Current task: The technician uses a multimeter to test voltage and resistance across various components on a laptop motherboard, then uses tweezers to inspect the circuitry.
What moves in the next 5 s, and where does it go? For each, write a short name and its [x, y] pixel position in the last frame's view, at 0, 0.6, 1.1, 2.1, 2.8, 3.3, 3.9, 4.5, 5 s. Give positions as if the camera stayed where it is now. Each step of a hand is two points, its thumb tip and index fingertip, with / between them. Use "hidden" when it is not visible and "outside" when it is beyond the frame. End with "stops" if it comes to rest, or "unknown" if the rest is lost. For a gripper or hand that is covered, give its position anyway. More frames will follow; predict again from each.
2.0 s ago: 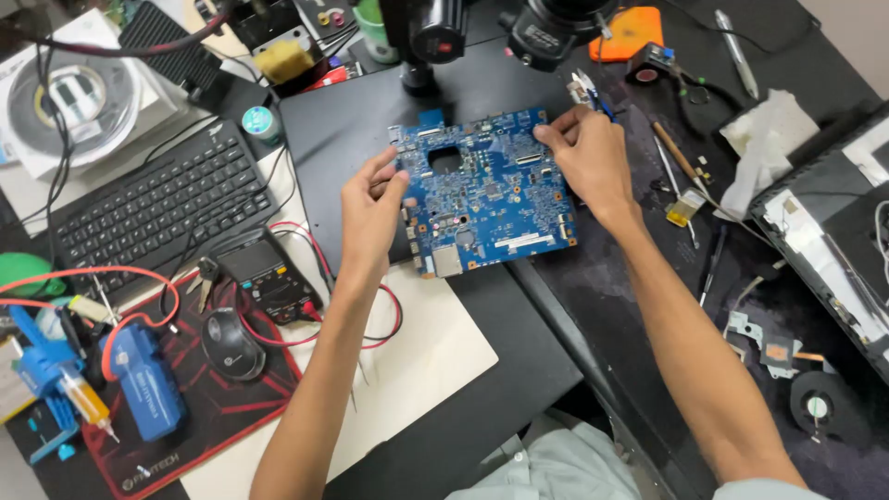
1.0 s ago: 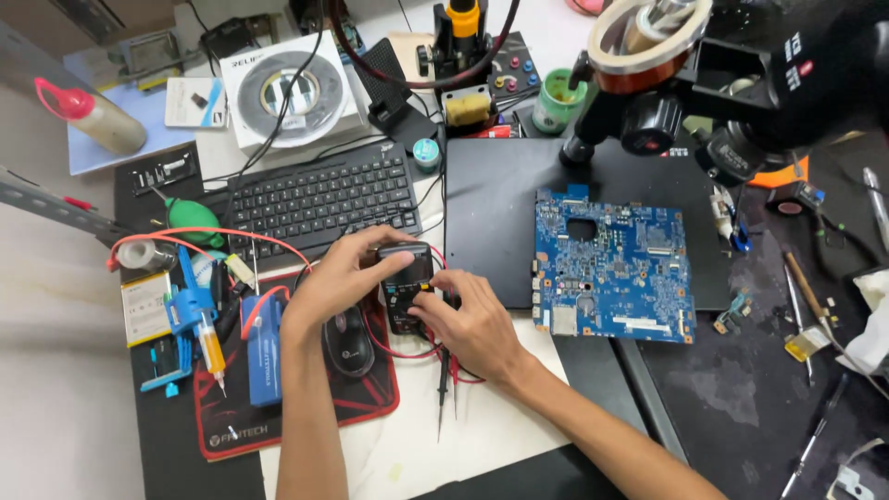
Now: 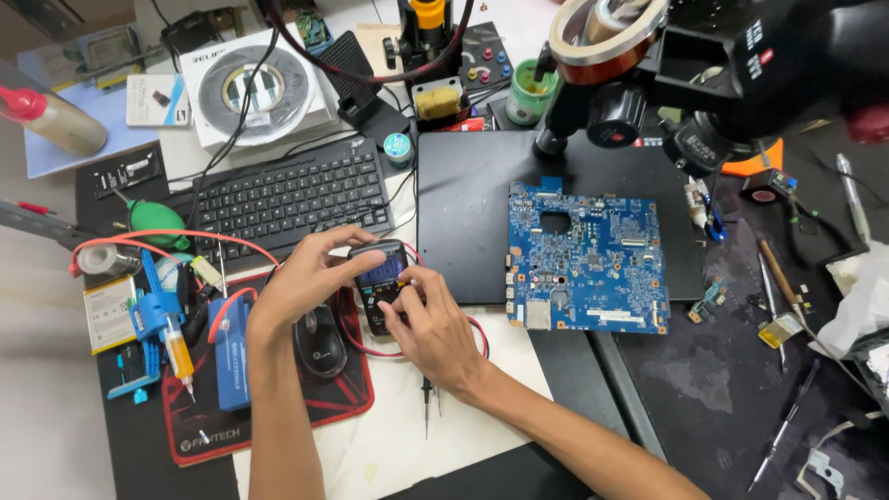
black digital multimeter: [385, 285] [384, 281] [386, 281] [353, 274] [360, 275] [375, 270] [353, 287] stops
red multimeter probe: [438, 392] [438, 392] [443, 380] [453, 356] [785, 354] [834, 373] [875, 390] [845, 370] [822, 354]
black multimeter probe: [426, 392] [426, 392] [426, 392] [441, 369] [789, 364] [837, 384] [877, 401] [872, 379] [843, 364]
left hand: [380, 258]/[381, 251] [380, 254]/[377, 249] [380, 251]/[379, 254] [322, 249]/[337, 236] [342, 234]/[351, 233] [368, 236]/[370, 232] [411, 251]/[410, 247] [423, 272]/[421, 260] [484, 289]/[475, 283]
right hand: [384, 310]/[401, 306] [388, 313]/[409, 298] [381, 300]/[396, 299] [443, 324]/[450, 288] [793, 373]/[793, 370] unknown

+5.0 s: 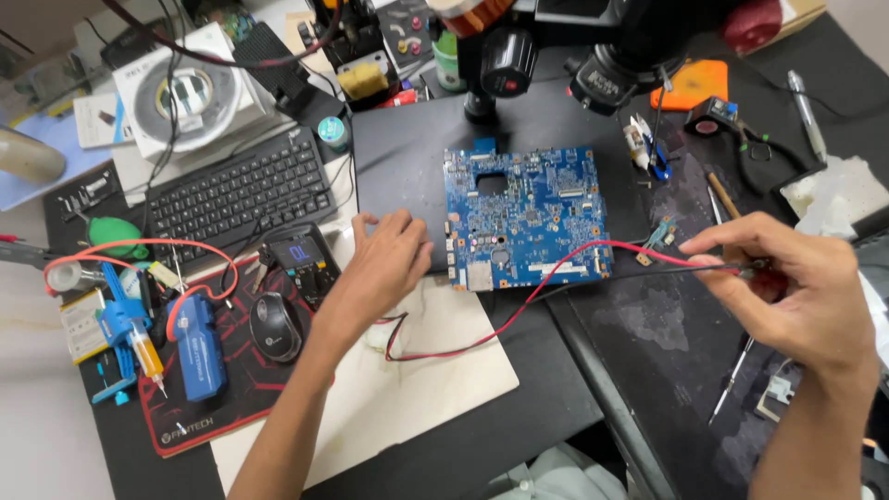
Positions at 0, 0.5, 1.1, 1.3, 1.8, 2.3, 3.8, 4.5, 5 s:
red multimeter probe: [711, 264] [730, 261] [685, 235] [610, 253] [567, 299] [535, 277] [579, 317] [564, 310] [490, 277]
black multimeter probe: [722, 269] [749, 262] [663, 289] [636, 297] [569, 318] [553, 269] [594, 318] [584, 307] [518, 263]
orange square pad: [692, 85] [692, 85] [692, 85] [692, 85] [692, 85] [692, 85] [692, 85] [712, 95] [778, 135]
small black electronic module: [711, 118] [711, 118] [711, 118] [711, 118] [711, 118] [711, 118] [734, 142] [738, 154] [738, 154]
left hand: [429, 250]/[419, 246] [474, 306]/[492, 297] [533, 230]/[556, 205] [579, 266]/[616, 228] [568, 298]/[597, 268] [547, 267]/[578, 241] [587, 325]/[626, 306] [565, 311]/[604, 288] [508, 260]/[542, 235]
right hand: [708, 269]/[704, 245] [718, 253]/[718, 232] [673, 300]/[640, 272] [622, 318]/[605, 299] [580, 316]/[571, 296] [641, 267]/[618, 279] [723, 118]/[746, 87] [707, 127]/[746, 86] [779, 182]/[818, 105]

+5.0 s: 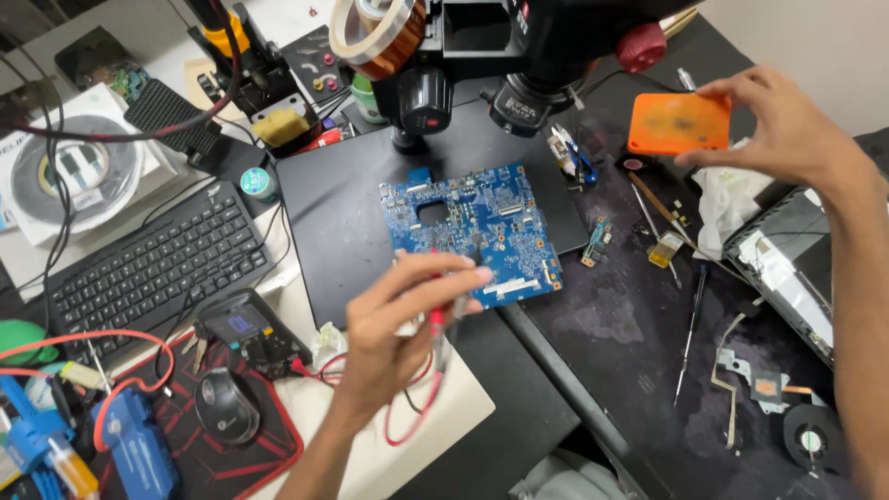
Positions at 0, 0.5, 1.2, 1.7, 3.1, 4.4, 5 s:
black digital multimeter: [254, 335] [254, 335] [254, 335] [254, 335] [254, 335] [262, 347] [272, 326]
red multimeter probe: [436, 319] [432, 358] [483, 289] [394, 338] [184, 387] [174, 390] [209, 386]
black multimeter probe: [463, 299] [455, 334] [503, 284] [605, 283] [356, 294] [299, 312] [364, 300]
orange square pad: [679, 124] [479, 241] [472, 248] stops
left hand: [451, 296]/[479, 270] [444, 339]/[469, 312] [492, 286]/[506, 254] [440, 323]/[448, 281] [194, 351]/[205, 325] [180, 357]/[200, 330] [224, 361]/[215, 320]
right hand: [687, 168]/[707, 94] [497, 289]/[489, 207] [503, 291]/[507, 249] [599, 278]/[604, 270] [314, 327]/[311, 293] [263, 336]/[268, 314] [359, 311]/[338, 287]

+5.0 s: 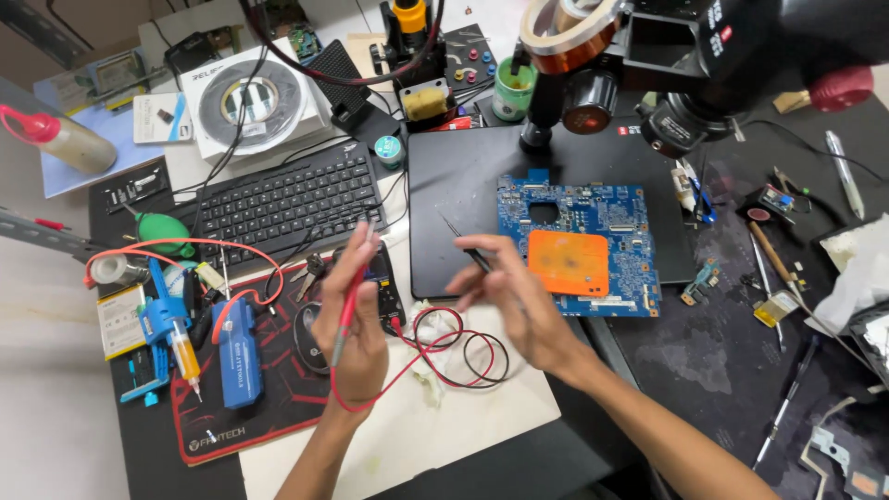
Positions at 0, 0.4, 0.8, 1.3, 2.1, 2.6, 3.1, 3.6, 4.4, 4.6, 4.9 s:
red multimeter probe: [351, 299] [541, 250] [572, 249] [560, 242] [561, 244] stops
black multimeter probe: [486, 267] [695, 238] [727, 267] [698, 280] [693, 289] stops
left hand: [369, 281]/[368, 245] [566, 248]/[579, 225] [597, 250]/[604, 244] [585, 249]/[590, 254] [589, 253]/[589, 257] stops
right hand: [484, 274]/[461, 251] [716, 254]/[690, 211] [707, 259]/[689, 247] [655, 276]/[657, 267] [639, 288]/[659, 279] stops

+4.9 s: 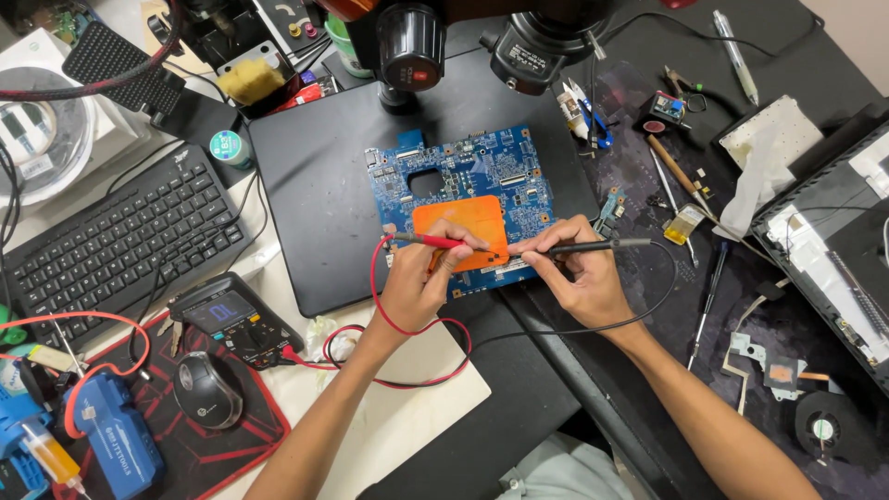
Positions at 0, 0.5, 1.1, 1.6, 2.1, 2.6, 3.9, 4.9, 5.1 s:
red multimeter probe: [438, 242] [438, 240] [437, 241] [430, 236] [430, 235] [430, 236] [432, 238] [357, 262] [372, 265]
black multimeter probe: [578, 247] [576, 247] [576, 245] [577, 244] [574, 254] [572, 254] [571, 254] [549, 233] [564, 235]
orange square pad: [460, 233] [460, 233] [460, 233] [460, 233] [460, 233] [460, 233] [460, 233] [443, 243] [456, 244]
left hand: [468, 248]/[471, 249] [468, 246]/[469, 247] [467, 247]/[469, 248] [461, 241]/[466, 242] [457, 239]/[464, 246] [459, 241]/[465, 248] [461, 244]/[466, 249] [385, 250]/[405, 245] [399, 250]/[416, 247]
right hand: [529, 256]/[546, 247] [527, 257]/[542, 245] [526, 256]/[540, 245] [529, 255]/[543, 244] [522, 262]/[536, 251] [521, 262]/[536, 252] [522, 264]/[537, 254] [509, 239]/[522, 230] [522, 240]/[536, 232]

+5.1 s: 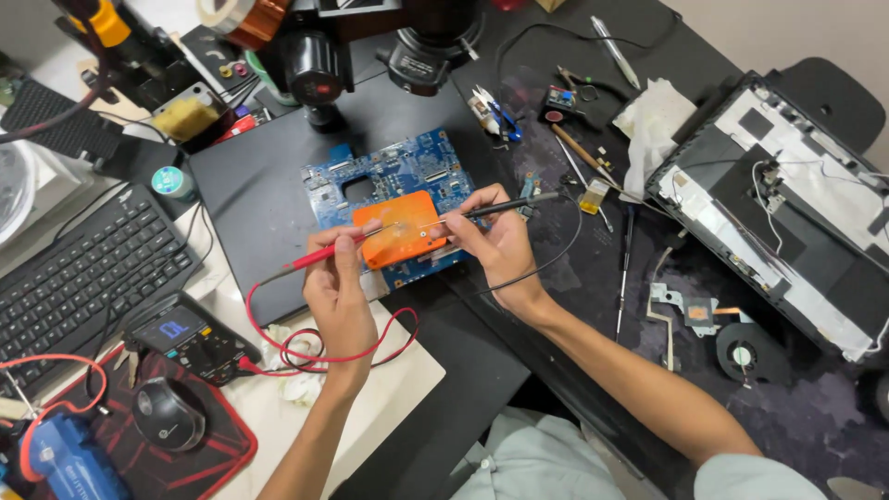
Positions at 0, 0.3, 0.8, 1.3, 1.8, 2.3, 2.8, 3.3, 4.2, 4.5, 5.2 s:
blue laptop motherboard: [389, 211] [389, 211] [389, 211] [389, 211] [389, 211] [396, 222] [405, 229] stops
red multimeter probe: [322, 254] [425, 278] [503, 297] [543, 311] [370, 278] [286, 227] stops
black multimeter probe: [493, 208] [597, 245] [644, 279] [665, 273] [585, 218] [545, 228] [499, 184] [473, 183] [460, 202] [458, 205] [451, 220]
orange square pad: [399, 229] [490, 242] [542, 261] [562, 263] [542, 251] stops
left hand: [344, 237]/[362, 235] [455, 268]/[467, 264] [527, 291]/[536, 287] [563, 310]/[570, 306] [397, 263]/[408, 255] [306, 212]/[318, 208] stops
right hand: [458, 218]/[469, 210] [545, 249]/[560, 241] [597, 269]/[614, 265] [618, 261]/[637, 256] [545, 215]/[560, 206] [502, 229]/[514, 218] [459, 185]/[471, 174] [436, 191]/[447, 180] [425, 207]/[427, 200] [425, 208]/[425, 203] [425, 216]/[416, 210]

